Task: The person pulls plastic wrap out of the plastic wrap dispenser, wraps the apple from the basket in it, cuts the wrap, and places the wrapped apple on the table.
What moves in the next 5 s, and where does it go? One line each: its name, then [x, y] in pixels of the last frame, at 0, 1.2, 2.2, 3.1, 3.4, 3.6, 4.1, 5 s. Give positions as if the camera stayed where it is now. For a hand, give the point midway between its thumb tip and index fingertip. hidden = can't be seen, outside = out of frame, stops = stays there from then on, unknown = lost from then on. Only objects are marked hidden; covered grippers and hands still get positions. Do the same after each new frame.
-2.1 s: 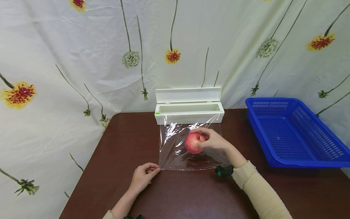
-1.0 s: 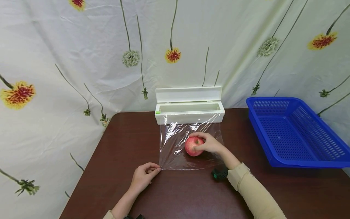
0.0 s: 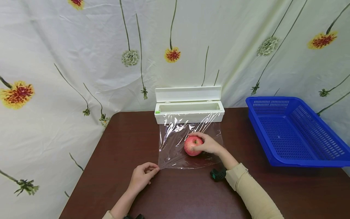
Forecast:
clear plastic wrap sheet: [183, 142] [187, 138] [187, 138] [190, 138] [190, 138] [190, 138] [191, 137] [191, 135]
left hand: [152, 168] [161, 160] [172, 156] [171, 161] [172, 162] [172, 164] [171, 162] [173, 153]
right hand: [183, 142] [182, 142] [194, 146] [202, 159] [203, 161] [203, 161] [203, 162] [202, 151]

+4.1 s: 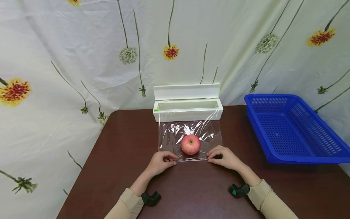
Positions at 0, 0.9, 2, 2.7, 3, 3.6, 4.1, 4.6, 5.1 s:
red apple: [191, 145] [191, 145] [190, 143] [191, 141] [191, 139] [190, 136] [191, 134] [190, 133] [190, 130]
clear plastic wrap sheet: [189, 134] [189, 133] [190, 130] [190, 129] [190, 128] [190, 126] [190, 125] stops
left hand: [170, 160] [171, 150] [174, 142] [174, 138] [175, 135] [174, 133] [175, 132] [174, 132] [177, 133]
right hand: [201, 160] [200, 148] [193, 141] [193, 137] [193, 135] [193, 131] [193, 130] [192, 131] [189, 132]

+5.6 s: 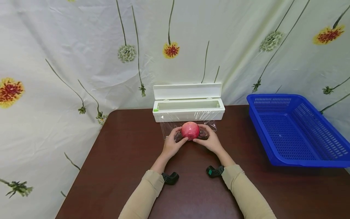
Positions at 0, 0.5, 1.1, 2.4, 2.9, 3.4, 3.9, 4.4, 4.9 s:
red apple: [190, 130] [190, 131] [191, 133] [191, 135] stops

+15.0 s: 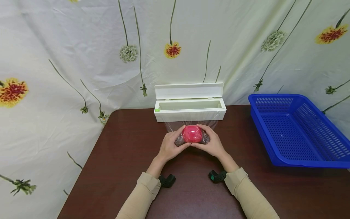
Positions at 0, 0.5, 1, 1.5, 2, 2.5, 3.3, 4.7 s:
red apple: [192, 134] [192, 134] [192, 134] [192, 134] [192, 134] [192, 133] [192, 130] [190, 124]
left hand: [181, 135] [180, 135] [180, 135] [181, 135] [181, 136] [182, 135] [183, 131] [181, 124]
right hand: [188, 135] [188, 134] [188, 134] [188, 135] [188, 134] [187, 133] [188, 129] [186, 124]

